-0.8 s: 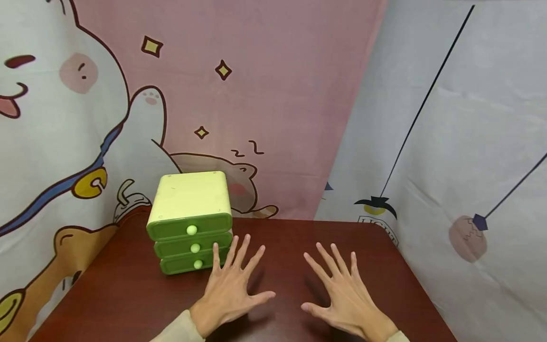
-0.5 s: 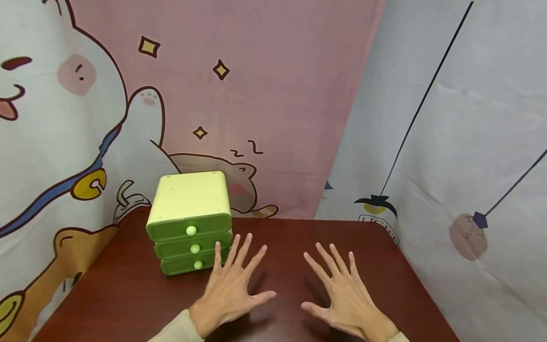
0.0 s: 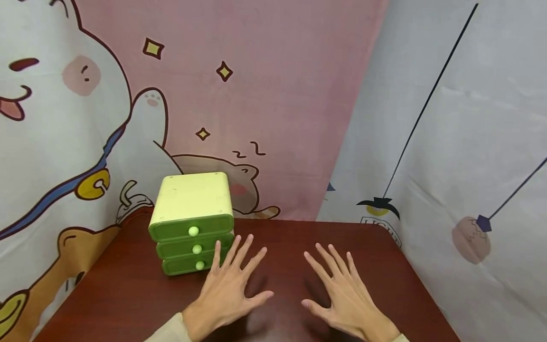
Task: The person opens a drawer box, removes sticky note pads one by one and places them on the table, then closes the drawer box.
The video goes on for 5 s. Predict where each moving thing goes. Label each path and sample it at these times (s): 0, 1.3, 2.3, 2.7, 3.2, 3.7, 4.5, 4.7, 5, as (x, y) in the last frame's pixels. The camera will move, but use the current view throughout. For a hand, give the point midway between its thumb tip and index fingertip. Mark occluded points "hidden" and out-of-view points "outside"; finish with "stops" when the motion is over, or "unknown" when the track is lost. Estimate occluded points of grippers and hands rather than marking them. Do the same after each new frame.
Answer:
left hand: (275, 270) (259, 238) (213, 208) (190, 197) (184, 195) (176, 194) (178, 190) stops
right hand: (310, 277) (299, 265) (282, 258) (277, 255) (272, 252) (262, 250) (243, 246) (236, 247) (221, 249)

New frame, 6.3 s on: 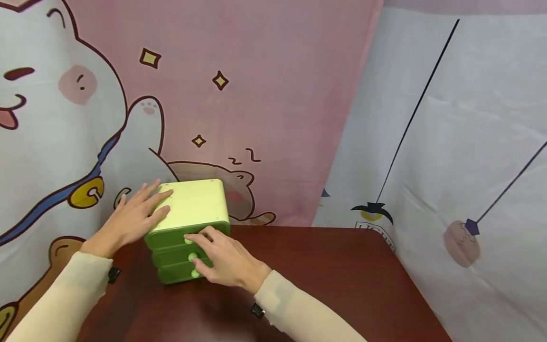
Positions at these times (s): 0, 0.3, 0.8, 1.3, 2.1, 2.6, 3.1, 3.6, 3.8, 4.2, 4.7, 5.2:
green plastic drawer with round knob: (182, 237) (182, 237) (182, 237) (181, 240) (178, 243) (175, 243) (175, 246) (176, 246) (178, 246) (177, 247) (179, 248) (181, 252)
right hand: (194, 249) (191, 247) (193, 247) (192, 246) (193, 248) (193, 251) (193, 258) (195, 262) (196, 264) (194, 268) (194, 272) (194, 278)

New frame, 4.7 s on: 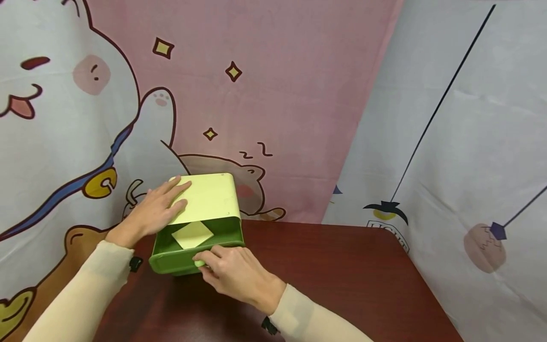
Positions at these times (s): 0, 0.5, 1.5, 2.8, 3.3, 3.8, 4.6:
green plastic drawer with round knob: (196, 249) (197, 251) (197, 259) (197, 267) stops
right hand: (204, 266) (204, 272) (204, 284) (204, 295) (205, 299) stops

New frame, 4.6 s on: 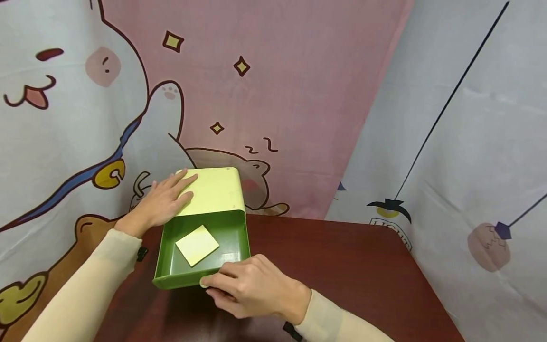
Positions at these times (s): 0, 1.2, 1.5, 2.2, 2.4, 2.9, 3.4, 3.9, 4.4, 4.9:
right hand: (213, 289) (216, 243) (213, 239) (207, 248) (205, 248) (201, 254) (200, 256) (202, 255) stops

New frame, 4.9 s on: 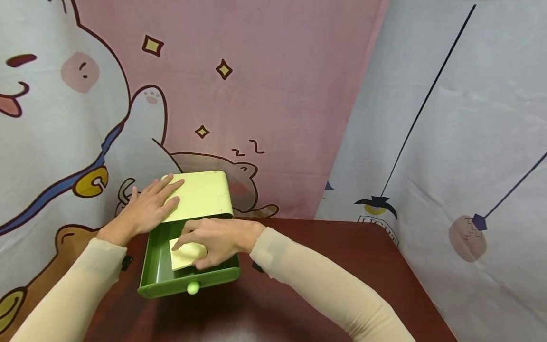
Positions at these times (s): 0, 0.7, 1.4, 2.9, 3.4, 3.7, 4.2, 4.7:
yellow sticky note pad: (188, 254) (194, 255) (194, 246) (244, 229) (265, 227) (278, 226) (293, 225) (308, 222)
right hand: (190, 259) (194, 265) (192, 254) (247, 237) (270, 234) (282, 234) (297, 231) (312, 225)

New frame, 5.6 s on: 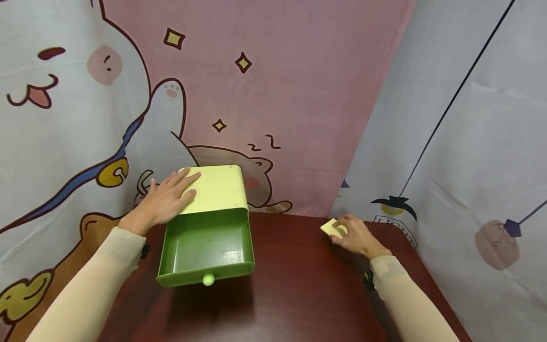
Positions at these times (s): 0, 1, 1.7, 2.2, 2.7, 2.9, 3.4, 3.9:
right hand: (338, 233) (342, 239) (342, 239) (341, 235) (332, 236) (328, 237) (318, 242) (307, 246)

